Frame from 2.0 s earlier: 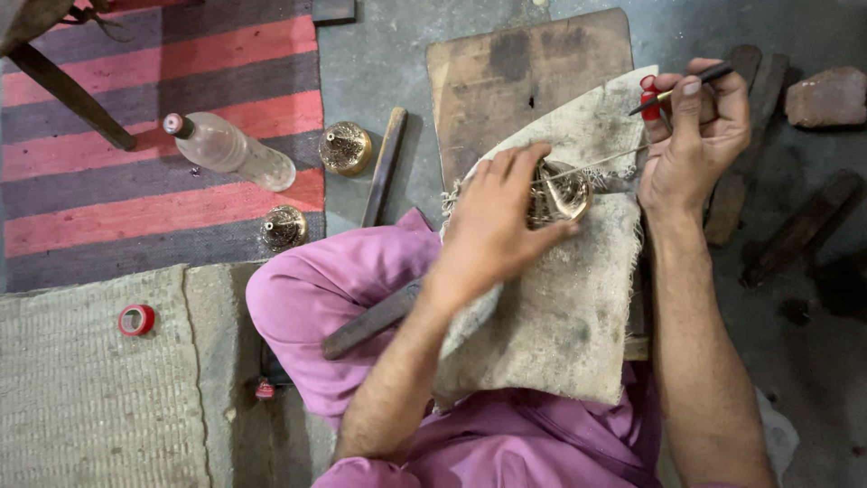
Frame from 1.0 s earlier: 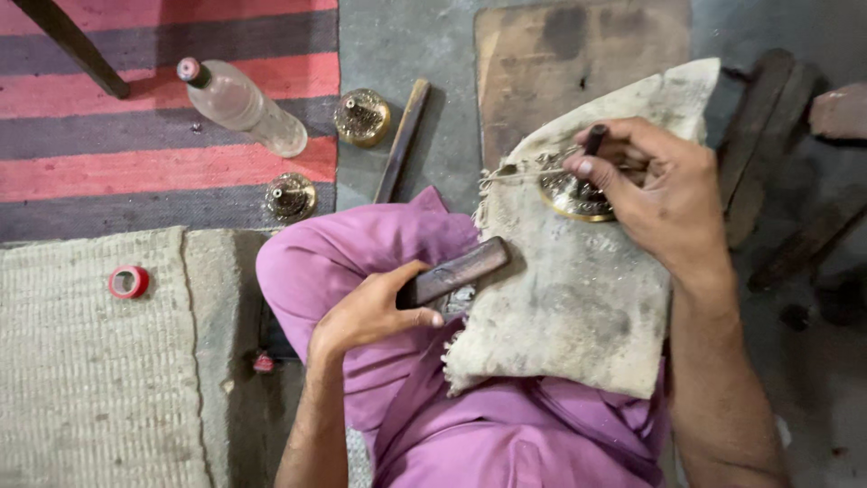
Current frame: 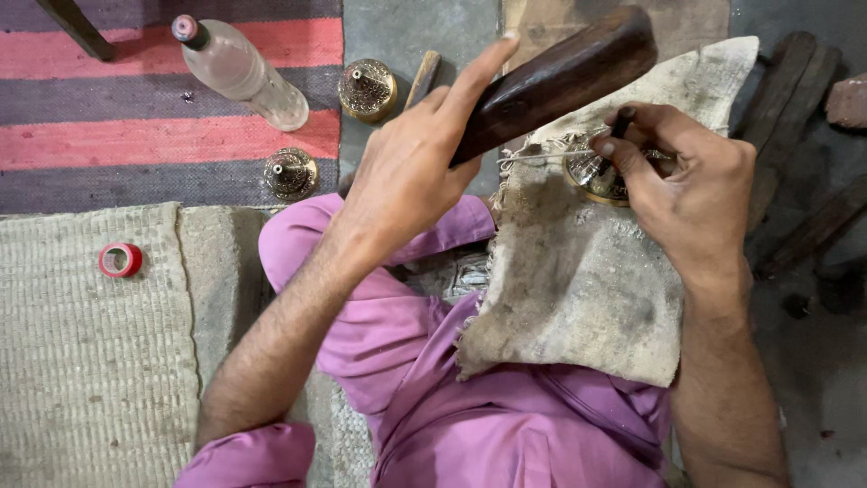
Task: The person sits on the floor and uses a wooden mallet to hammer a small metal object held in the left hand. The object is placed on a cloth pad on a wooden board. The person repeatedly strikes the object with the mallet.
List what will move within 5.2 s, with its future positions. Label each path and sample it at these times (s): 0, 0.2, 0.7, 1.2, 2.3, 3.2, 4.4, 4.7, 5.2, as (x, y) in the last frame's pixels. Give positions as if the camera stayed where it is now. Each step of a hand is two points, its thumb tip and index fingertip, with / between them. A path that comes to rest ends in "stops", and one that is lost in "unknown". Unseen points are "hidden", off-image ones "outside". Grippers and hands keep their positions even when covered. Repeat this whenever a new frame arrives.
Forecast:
dark wooden mallet: (508, 108) (511, 97) (505, 107) (499, 115) (515, 113) (513, 110) (528, 113) (554, 103) (523, 98)
left hand: (475, 150)/(499, 39) (481, 141)/(494, 29) (459, 146)/(500, 43) (446, 140)/(501, 54) (456, 152)/(489, 55) (453, 153)/(477, 54) (448, 148)/(498, 64) (468, 157)/(498, 49) (459, 147)/(506, 68)
right hand: (624, 136)/(620, 120) (621, 134)/(620, 118) (622, 135)/(621, 116) (608, 133)/(614, 121) (605, 137)/(608, 121) (602, 141)/(600, 116) (596, 149)/(600, 129) (603, 147)/(600, 125) (608, 146)/(602, 125)

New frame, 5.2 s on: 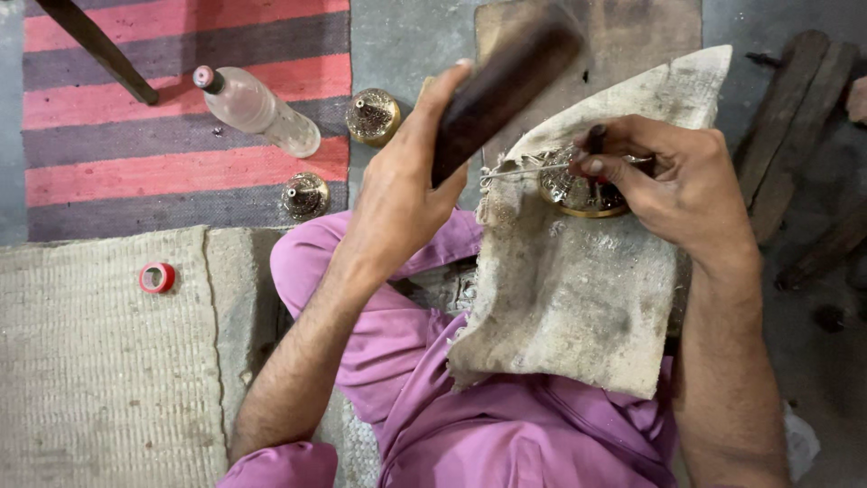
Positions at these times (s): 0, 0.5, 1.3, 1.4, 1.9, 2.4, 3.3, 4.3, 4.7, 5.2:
dark wooden mallet: (465, 125) (463, 126) (489, 145) (490, 140) (496, 136) (499, 128) (497, 133) (497, 123) (499, 133) (504, 127)
left hand: (450, 166)/(483, 92) (456, 160)/(472, 78) (441, 168)/(492, 89) (455, 171)/(491, 87) (458, 176)/(489, 78) (459, 170)/(486, 67) (438, 152)/(499, 70) (445, 162)/(485, 73) (443, 161)/(496, 80) (439, 152)/(498, 72)

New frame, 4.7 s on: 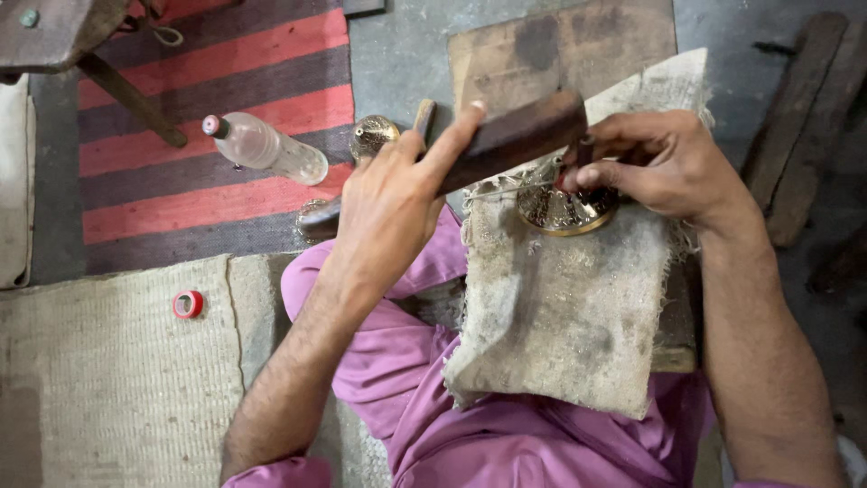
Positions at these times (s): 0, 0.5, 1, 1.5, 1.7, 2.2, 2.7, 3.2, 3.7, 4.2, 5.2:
dark wooden mallet: (463, 161) (466, 156) (467, 153) (428, 293) (436, 302) (402, 321) (402, 321) (402, 321) (428, 301) (406, 223) (413, 168)
engraved brass cone: (564, 203) (564, 203) (564, 203) (564, 203) (564, 203) (581, 191) (585, 192) (568, 197) stops
small dark engraving chisel: (584, 156) (584, 152) (585, 153) (755, 131) (742, 151) (740, 144) (747, 144) (623, 169) (591, 156) stops
left hand: (434, 183)/(472, 104) (429, 175)/(471, 98) (423, 160)/(484, 90) (438, 316)/(450, 256) (467, 277)/(451, 206) (591, 232)/(585, 135) (605, 225)/(577, 129) (549, 238)/(515, 173) (451, 325)/(447, 286) (451, 240)/(432, 189) (444, 184)/(450, 91)
right hand: (590, 181)/(575, 162) (589, 177)/(575, 155) (595, 171)/(585, 151) (753, 137)/(756, 137) (745, 150)/(747, 151) (748, 136)/(750, 135) (756, 133)/(757, 133) (611, 183)/(614, 153) (576, 172)/(579, 145) (583, 167)/(583, 145) (585, 166)/(589, 147)

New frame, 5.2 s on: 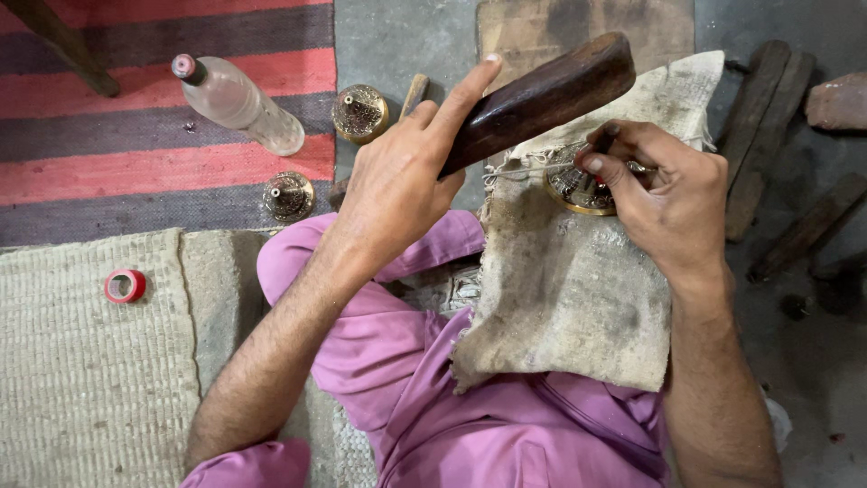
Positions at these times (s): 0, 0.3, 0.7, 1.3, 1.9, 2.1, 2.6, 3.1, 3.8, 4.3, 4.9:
dark wooden mallet: (490, 125) (485, 143) (493, 126) (491, 114) (489, 131) (494, 131) (496, 124) (494, 123) (501, 114) (500, 113) (498, 134)
left hand: (453, 161)/(485, 59) (427, 147)/(496, 81) (442, 147)/(494, 68) (455, 162)/(476, 59) (427, 147)/(492, 73) (453, 160)/(489, 81) (452, 163)/(485, 79) (450, 164)/(479, 72) (464, 170)/(481, 66) (464, 166)/(482, 60) (441, 155)/(490, 77)

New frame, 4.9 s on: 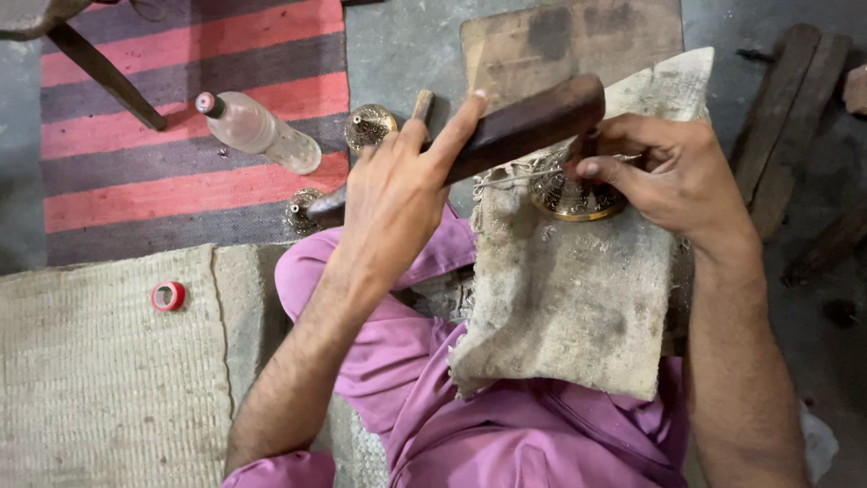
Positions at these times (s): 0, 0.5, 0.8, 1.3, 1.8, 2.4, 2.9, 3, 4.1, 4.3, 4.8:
dark wooden mallet: (477, 146) (479, 145) (480, 144) (481, 141) (483, 141) (442, 221) (450, 282) (395, 318) (395, 318) (439, 293) (432, 216)
small dark engraving chisel: (589, 148) (590, 147) (591, 150) (594, 148) (595, 149) (714, 79) (702, 80) (700, 81) (617, 144) (587, 147) (595, 145)
left hand: (439, 168)/(475, 92) (437, 171)/(479, 93) (439, 167)/(484, 92) (436, 159)/(486, 87) (435, 150)/(489, 82) (435, 252)/(438, 189) (493, 258)/(469, 191) (555, 221)/(518, 139) (485, 229)/(466, 178) (458, 318)/(450, 259) (463, 240)/(443, 192)
right hand: (587, 167)/(580, 148) (587, 169)/(583, 142) (590, 169)/(582, 147) (594, 167)/(586, 146) (595, 163)/(586, 144) (725, 66)/(720, 63) (711, 67)/(711, 57) (708, 70)/(707, 65) (612, 149)/(606, 138) (570, 166)/(572, 138) (583, 156)/(583, 138)

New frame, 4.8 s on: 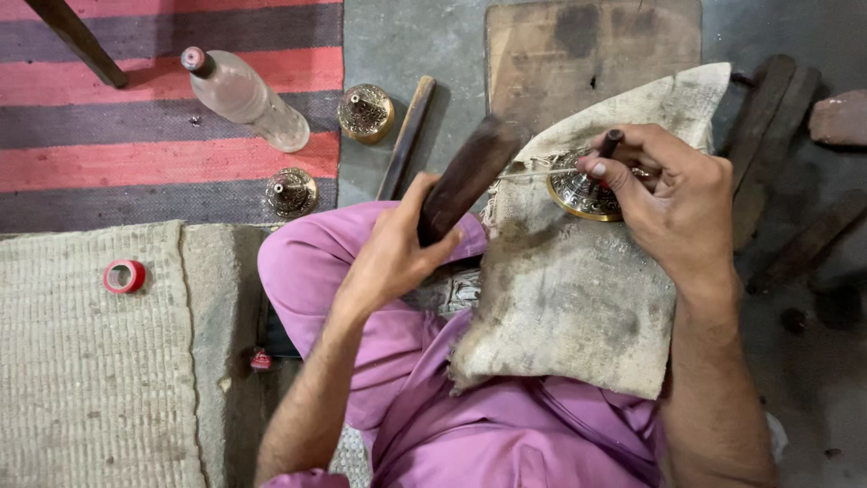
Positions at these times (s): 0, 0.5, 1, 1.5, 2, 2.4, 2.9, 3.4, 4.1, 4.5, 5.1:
dark wooden mallet: (444, 206) (482, 129) (492, 114) (495, 121) (490, 116) (503, 127) (497, 124) (473, 136) (437, 303) (453, 294) (453, 294)
engraved brass cone: (583, 188) (583, 188) (583, 188) (583, 188) (583, 188) (583, 188) (583, 188) (583, 188) (580, 177) (581, 134) (589, 160)
small dark engraving chisel: (607, 148) (611, 148) (607, 151) (604, 153) (602, 152) (602, 151) (603, 152) (621, 147) (621, 106) (633, 97) (647, 180)
left hand: (462, 233)/(445, 182) (473, 168)/(489, 64) (463, 152)/(490, 53) (468, 161)/(495, 63) (466, 151)/(482, 55) (463, 160)/(500, 76) (458, 160)/(491, 67) (426, 157)/(483, 78) (448, 326)/(451, 263) (478, 255)/(478, 210) (562, 213)/(562, 121)
right hand: (593, 158)/(595, 139) (603, 159)/(612, 139) (597, 158)/(605, 139) (594, 161)/(603, 145) (592, 163)/(596, 147) (595, 165)/(597, 146) (596, 163)/(597, 141) (615, 152)/(610, 149) (581, 128)/(626, 112) (579, 133)/(619, 102) (544, 218)/(627, 164)

